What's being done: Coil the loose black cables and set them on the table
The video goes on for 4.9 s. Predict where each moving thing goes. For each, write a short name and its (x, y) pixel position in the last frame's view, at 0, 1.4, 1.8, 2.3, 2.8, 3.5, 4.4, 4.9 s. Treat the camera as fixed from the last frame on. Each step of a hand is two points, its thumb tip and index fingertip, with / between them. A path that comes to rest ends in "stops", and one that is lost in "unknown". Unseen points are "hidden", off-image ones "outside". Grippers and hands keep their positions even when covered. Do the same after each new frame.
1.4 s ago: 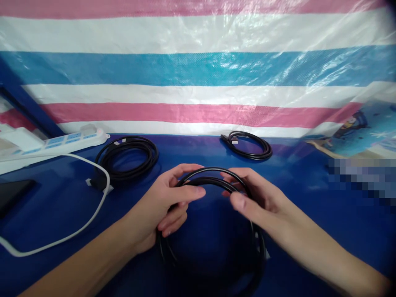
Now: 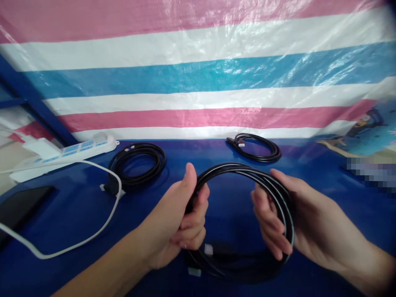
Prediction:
black HDMI cable: (238, 221) (252, 205) (266, 181) (250, 193) (300, 116) (252, 145) stops
left hand: (196, 162)/(205, 205) (189, 162)/(218, 183) (235, 198)/(221, 183) (216, 189)/(214, 188) (205, 186)/(201, 175) (212, 198)/(217, 191) (216, 205)/(224, 209) (218, 209)/(228, 217)
right hand: (273, 172)/(264, 208) (298, 158)/(293, 194) (309, 146)/(309, 177) (278, 155)/(282, 182) (320, 98)/(311, 124) (240, 149)/(248, 149) (245, 153)/(248, 151) (249, 153)/(251, 142)

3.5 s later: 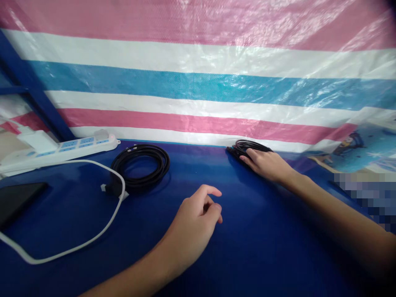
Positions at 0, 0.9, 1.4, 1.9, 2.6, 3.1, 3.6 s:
black HDMI cable: (139, 167) (139, 167) (139, 167) (139, 167) (140, 165) (137, 169) (145, 179)
left hand: (220, 202)/(223, 196) (225, 209)/(232, 213) (226, 213)/(235, 221) unknown
right hand: (241, 157)/(247, 157) (246, 161)/(247, 159) (250, 161)/(251, 151) (263, 150)/(264, 144) (260, 155)/(260, 142) (254, 159)/(251, 147) (246, 166)/(238, 157)

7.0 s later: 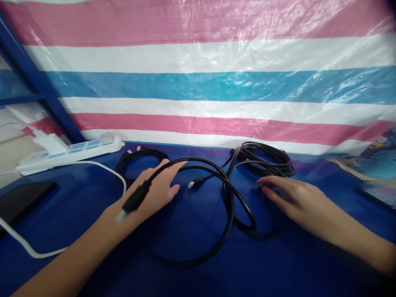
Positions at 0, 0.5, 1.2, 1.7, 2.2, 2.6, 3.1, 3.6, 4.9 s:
black HDMI cable: hidden (205, 217) (240, 208) (237, 210) (224, 208) (236, 209) (239, 206) (256, 196) (240, 228)
right hand: (265, 188)/(257, 183) (263, 201)/(250, 194) (254, 204)/(243, 203) (255, 206)/(243, 206) (261, 200)/(251, 196) (264, 197)/(253, 193) unknown

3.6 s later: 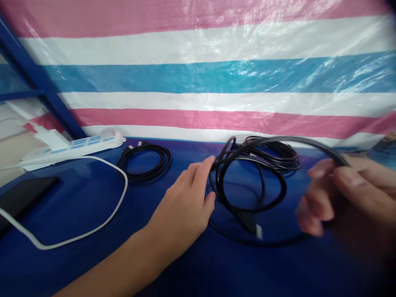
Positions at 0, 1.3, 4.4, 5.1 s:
black HDMI cable: (263, 190) (246, 223) (227, 200) (230, 204)
left hand: (211, 187)/(214, 163) (217, 206)/(249, 188) (294, 231)/(287, 242) (227, 182)/(224, 220)

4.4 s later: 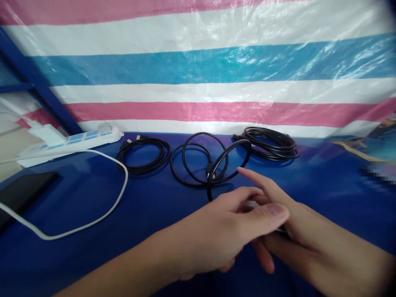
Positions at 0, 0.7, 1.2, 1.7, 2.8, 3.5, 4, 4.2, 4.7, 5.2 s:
black HDMI cable: (226, 186) (229, 190) (229, 187) (232, 194) (237, 201) (250, 188) (236, 195) (243, 190) (252, 195) (244, 186)
left hand: (291, 208)/(284, 221) (226, 169)/(223, 204) (223, 169)/(229, 219) (230, 181)/(248, 236) (237, 188)/(254, 211) (251, 183)/(232, 224) (261, 194)/(221, 224) (242, 178)/(215, 214) (232, 165)/(200, 205) (208, 152)/(186, 189)

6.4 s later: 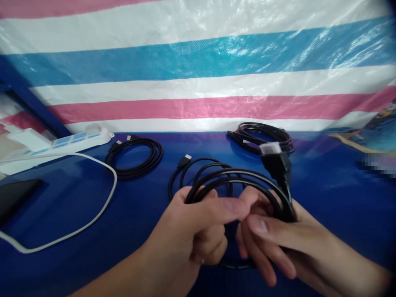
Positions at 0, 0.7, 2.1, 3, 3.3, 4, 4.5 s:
black HDMI cable: (235, 198) (257, 188) (242, 213) (240, 211) (232, 215) (243, 216) (245, 235)
left hand: (247, 208)/(204, 237) (198, 161)/(196, 165) (214, 178)/(207, 185) (255, 209)/(210, 268) (260, 224)/(204, 275) (233, 217)/(243, 218) (242, 183)/(267, 206)
right hand: (247, 215)/(239, 221) (288, 170)/(267, 178) unknown

